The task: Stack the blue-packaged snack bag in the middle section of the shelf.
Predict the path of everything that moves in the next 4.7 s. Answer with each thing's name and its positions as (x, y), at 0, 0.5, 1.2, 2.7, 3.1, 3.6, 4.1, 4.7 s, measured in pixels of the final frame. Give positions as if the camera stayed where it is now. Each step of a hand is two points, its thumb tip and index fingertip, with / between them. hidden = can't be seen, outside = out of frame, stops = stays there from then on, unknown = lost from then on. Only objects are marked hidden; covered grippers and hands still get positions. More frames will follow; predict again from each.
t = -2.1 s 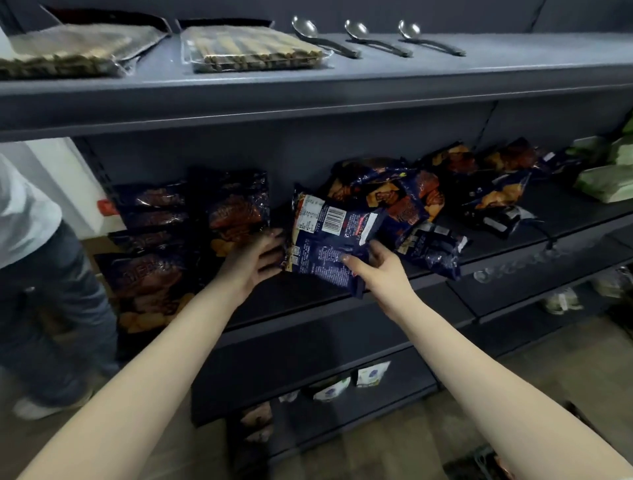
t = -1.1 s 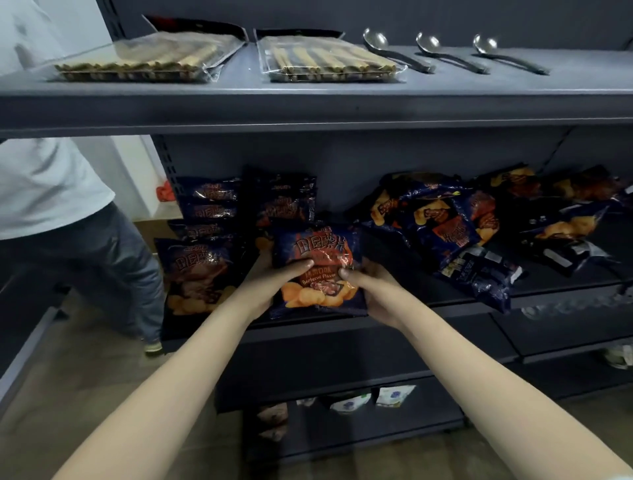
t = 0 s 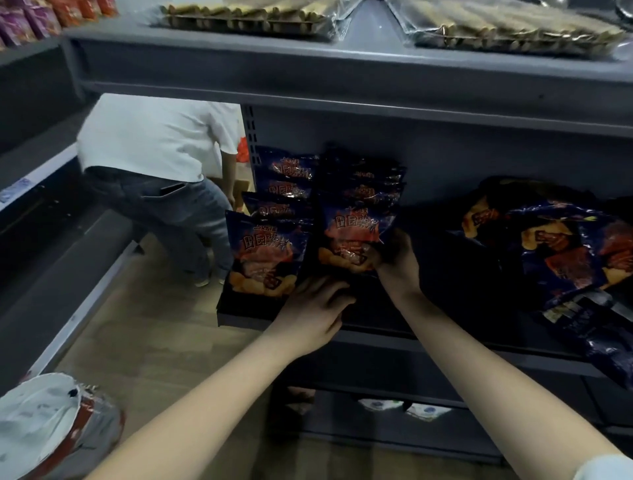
blue snack bag: (354, 238) (357, 224) stops
blue snack bag: (598, 332) (598, 332) (589, 325) (538, 294) (430, 310) (388, 301) (374, 235) (364, 255)
left hand: (337, 317)/(349, 301) (343, 312)/(358, 298) (515, 352)/(542, 339) (572, 262)/(555, 250) (461, 240)/(457, 193) (395, 296)/(389, 280) (366, 247)/(367, 238) (343, 291)/(347, 265)
right hand: (363, 245)/(385, 228) (381, 258)/(405, 238) (609, 353)/outside (575, 312)/(574, 298) (461, 314)/(455, 291) (418, 271)/(420, 242) (405, 249)/(409, 232) (372, 268)/(386, 253)

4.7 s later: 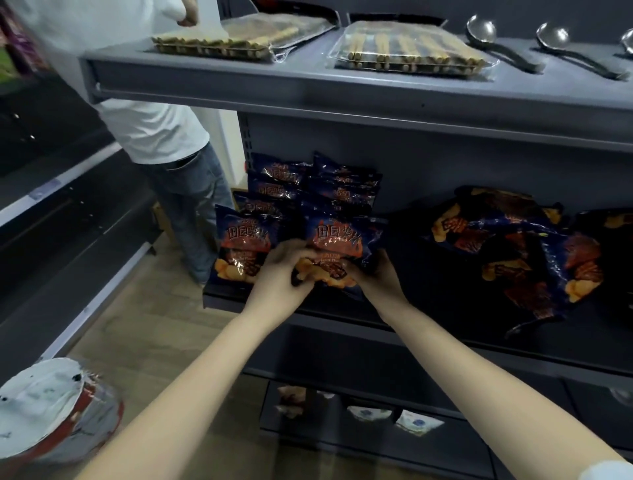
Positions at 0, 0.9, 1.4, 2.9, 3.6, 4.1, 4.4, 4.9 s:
blue snack bag: (336, 249) (322, 257) stops
blue snack bag: (521, 282) (521, 282) (537, 280) (496, 246) (450, 240) (424, 232) (436, 225) (412, 211)
left hand: (310, 278)/(315, 255) (333, 327)/(342, 317) (462, 306)/(472, 285) (459, 246)/(449, 231) (432, 282)/(406, 256) (415, 274)/(381, 231) (417, 268)/(402, 229) (409, 247)/(387, 214)
right hand: (340, 260)/(355, 248) (356, 269)/(382, 254) (520, 298)/(546, 286) (512, 251)/(526, 224) (449, 251)/(452, 236) (431, 243)/(440, 231) (441, 238)/(449, 226) (419, 216)/(439, 210)

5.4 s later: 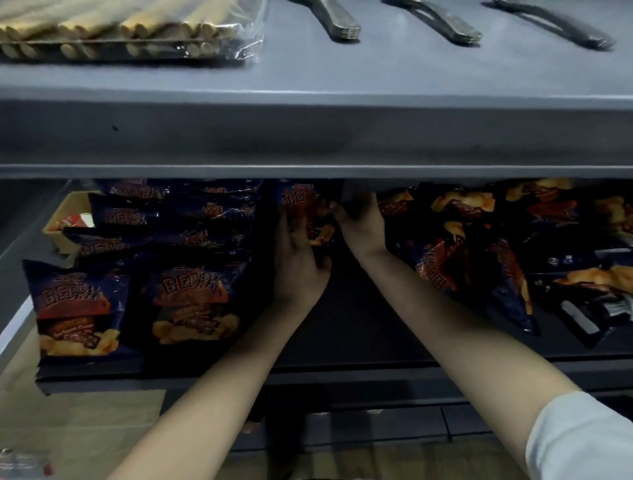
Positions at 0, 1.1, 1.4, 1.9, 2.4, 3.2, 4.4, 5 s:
blue snack bag: (305, 213) (315, 203) stops
blue snack bag: (442, 261) (485, 261) (494, 322) (386, 354) (386, 283) (343, 257) (302, 245) (301, 242)
blue snack bag: (511, 280) (511, 280) (511, 280) (511, 280) (511, 280) (511, 280) (511, 280) (551, 291)
left hand: (322, 252)/(298, 212) (420, 235)/(395, 218) (416, 262)/(407, 235) (355, 297)/(358, 263) (355, 303)/(340, 266) (318, 303)/(294, 263) (327, 317)/(324, 294) (482, 303)/(484, 267)
right hand: (333, 205)/(351, 194) (499, 284)/(506, 252) (448, 269)/(464, 226) (368, 325)/(361, 284) (376, 280)/(378, 252) (349, 271)/(363, 240) (335, 259)/(361, 223) (559, 285)/(584, 254)

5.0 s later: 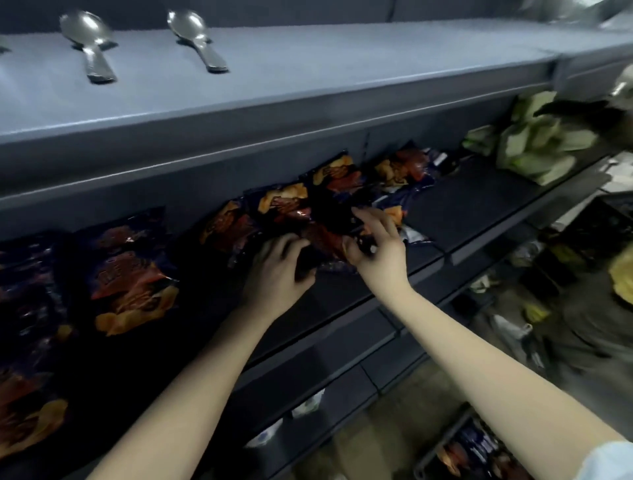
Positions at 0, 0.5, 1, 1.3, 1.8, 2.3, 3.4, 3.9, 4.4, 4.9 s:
blue snack bag: (328, 244) (334, 251) (336, 252) (346, 261) (343, 249) (226, 260) (151, 278) (169, 320) (160, 298) (170, 303)
left hand: (312, 272)/(305, 244) (343, 283)/(344, 244) (347, 234)/(351, 230) (349, 244)/(352, 240) (318, 241)/(315, 218) (231, 285)/(197, 241) (108, 320)/(73, 309) (164, 317)/(156, 292) (138, 301)/(125, 285) (153, 344)/(129, 310)
right hand: (347, 237)/(353, 210) (407, 265)/(410, 248) (406, 261)/(407, 246) (390, 266)/(384, 249) (360, 251)/(375, 241) (261, 238)/(244, 238) (178, 253)/(178, 234) (141, 286)/(124, 242) (185, 297)/(171, 278) (185, 307)/(186, 286)

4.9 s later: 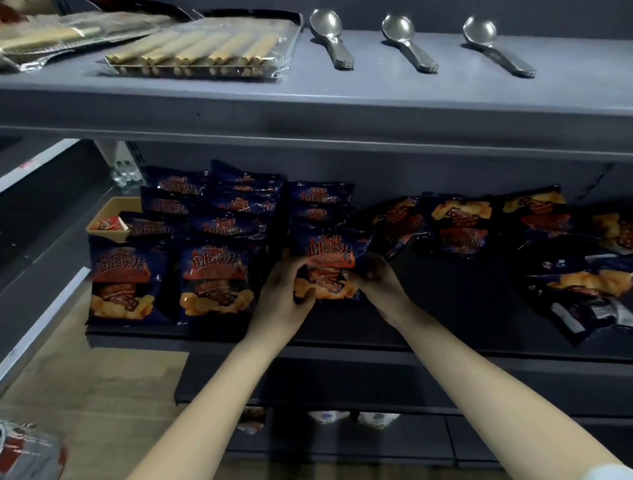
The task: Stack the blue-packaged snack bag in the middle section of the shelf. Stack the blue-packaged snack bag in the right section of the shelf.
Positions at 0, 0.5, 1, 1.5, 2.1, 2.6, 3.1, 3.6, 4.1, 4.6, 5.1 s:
blue snack bag: (329, 264) (311, 261) (307, 249) stops
blue snack bag: (586, 279) (586, 279) (586, 279) (586, 279) (586, 279) (556, 290) (419, 287) (389, 270) (333, 278) (313, 279) (301, 281)
blue snack bag: (589, 315) (589, 315) (589, 315) (589, 312) (590, 309) (538, 299) (486, 288) stops
left hand: (315, 289)/(310, 255) (298, 308)/(304, 289) (348, 302)/(359, 281) (484, 323)/(495, 304) (566, 337)/(609, 307) (565, 269)/(564, 259) (395, 262)/(403, 251) (329, 264)/(328, 247) (287, 303)/(271, 278) (270, 339)/(268, 315) (274, 355)/(273, 317)
right hand: (342, 272)/(348, 256) (325, 267)/(341, 249) (385, 273)/(402, 262) (573, 282)/(586, 271) outside (594, 312)/outside (444, 291)/(448, 262) (408, 275)/(402, 262) (338, 284)/(332, 242) (311, 272)/(285, 229) (308, 298)/(296, 271)

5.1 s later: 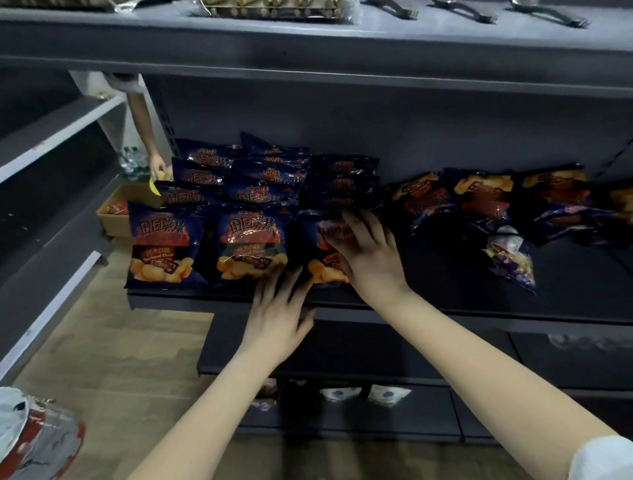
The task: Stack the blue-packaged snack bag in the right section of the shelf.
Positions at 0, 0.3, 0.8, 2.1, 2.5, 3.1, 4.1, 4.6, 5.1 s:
blue snack bag: (509, 257) (509, 257) (509, 257) (480, 255) (477, 258) (507, 262) (431, 227) (400, 205) (399, 202)
left hand: (308, 316)/(306, 280) (307, 315)/(308, 278) (388, 306)/(390, 274) (497, 279)/(481, 239) (505, 283)/(481, 242) (526, 239)/(479, 205) (440, 238)/(406, 208) (429, 272)/(420, 249) (426, 266)/(420, 243)
right hand: (341, 262)/(330, 235) (336, 270)/(332, 239) (427, 265)/(436, 233) (486, 280)/(487, 237) (493, 275)/(485, 238) (526, 229)/(534, 230) (449, 253)/(450, 248) (416, 228)/(423, 222) (413, 225)/(425, 223)

